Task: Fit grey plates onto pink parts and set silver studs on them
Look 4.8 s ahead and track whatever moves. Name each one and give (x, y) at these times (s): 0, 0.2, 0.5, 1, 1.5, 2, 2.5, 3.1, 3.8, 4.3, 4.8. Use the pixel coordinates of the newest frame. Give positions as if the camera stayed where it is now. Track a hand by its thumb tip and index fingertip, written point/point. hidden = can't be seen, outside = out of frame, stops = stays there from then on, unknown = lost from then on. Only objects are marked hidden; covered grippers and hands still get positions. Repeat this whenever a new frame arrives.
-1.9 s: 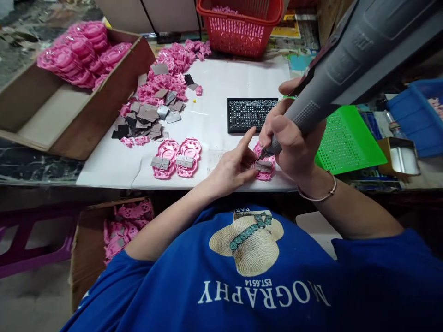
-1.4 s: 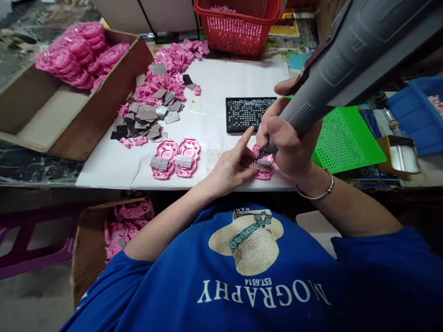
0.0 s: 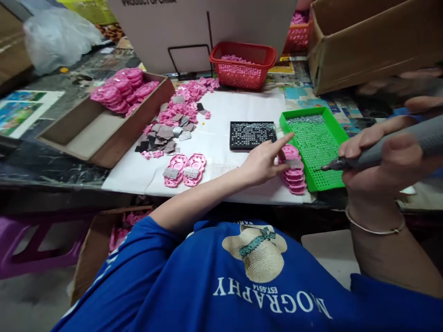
grey electric screwdriver: (408, 146) (407, 143) (404, 138) (399, 132) outside (441, 96) (435, 93) (379, 125) (377, 127) (375, 126) hidden
pink part with grey plate: (194, 170) (194, 170) (193, 170) (235, 172) (253, 171) stops
left hand: (286, 165)/(295, 134) (279, 168)/(286, 149) (195, 182)/(200, 166) (233, 185)/(238, 176) (251, 183)/(256, 178) stops

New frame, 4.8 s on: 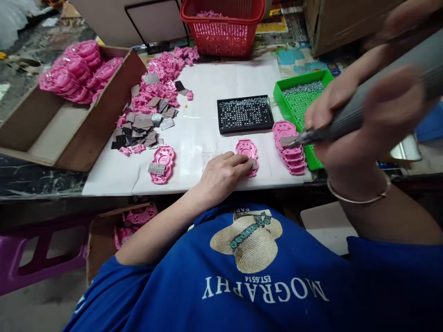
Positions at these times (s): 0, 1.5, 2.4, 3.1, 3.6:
grey electric screwdriver: hidden (340, 64) outside outside outside

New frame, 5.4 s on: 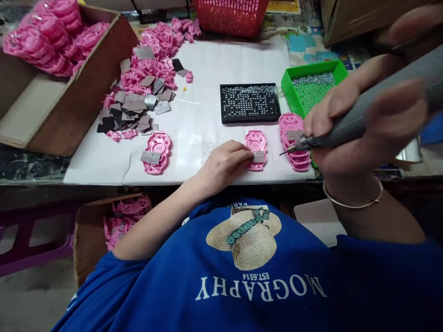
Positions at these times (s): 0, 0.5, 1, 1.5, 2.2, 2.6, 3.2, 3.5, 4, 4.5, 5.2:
grey electric screwdriver: (398, 100) (368, 75) (368, 72) hidden outside outside hidden (352, 50) (363, 33) hidden outside
left hand: (250, 161)/(255, 158) (250, 161)/(253, 162) (251, 161)/(254, 162) (251, 161)/(254, 160) (252, 161)/(255, 160) (251, 160)/(256, 152) (247, 160)/(256, 124) (249, 160)/(254, 124) (249, 160)/(255, 124) (247, 161)/(252, 121) (247, 161)/(253, 121)
right hand: (407, 88)/(405, 45) (289, 116)/(305, 77) (274, 128)/(288, 96) outside (399, 81)/(428, 63) (429, 68)/outside (281, 119)/(301, 73) (265, 122)/(281, 79) (256, 128)/(268, 102) outside (387, 73)/(399, 55)

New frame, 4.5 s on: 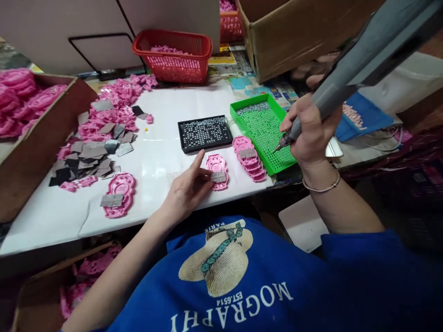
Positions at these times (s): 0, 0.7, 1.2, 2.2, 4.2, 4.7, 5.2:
grey electric screwdriver: (363, 57) (329, 66) (343, 52) (215, 102) hidden hidden (315, 110)
pink part with grey plate: (118, 196) (118, 196) (118, 196) (118, 196) (190, 179) (201, 177) (202, 176)
left hand: (210, 184)/(204, 150) (210, 184)/(205, 151) (211, 184)/(204, 149) (212, 184)/(201, 145) (186, 191)/(187, 167) (194, 189)/(201, 181) (198, 191)/(206, 184)
right hand: (298, 102)/(312, 83) (276, 110)/(285, 96) (286, 94)/(297, 76) (185, 145)/(195, 119) unknown

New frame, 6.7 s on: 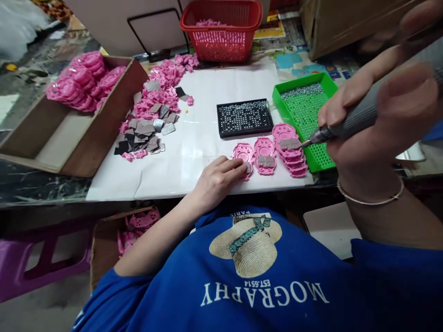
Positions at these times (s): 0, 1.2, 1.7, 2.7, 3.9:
grey electric screwdriver: hidden (311, 73) (302, 76) outside (377, 101)

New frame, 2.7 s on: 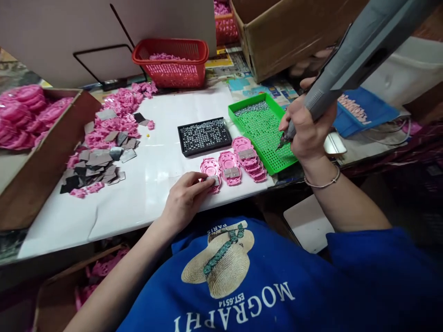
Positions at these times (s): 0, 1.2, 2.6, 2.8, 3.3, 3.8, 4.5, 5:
grey electric screwdriver: (353, 55) (266, 125) (211, 112) (258, 97) (352, 62) (352, 64) (210, 119) (197, 121)
left hand: (211, 187)/(217, 181) (204, 186)/(209, 177) (207, 188)/(210, 186) (206, 189)/(210, 186) (206, 189)/(210, 185) (206, 189)/(210, 185) (204, 189)/(200, 163) (203, 188)/(203, 167)
right hand: (289, 105)/(306, 86) (245, 127)/(250, 97) (185, 164)/(191, 141) (222, 131)/(226, 100) (289, 107)/(304, 92) (288, 112)/(304, 95) (180, 163)/(184, 128) (171, 167)/(177, 136)

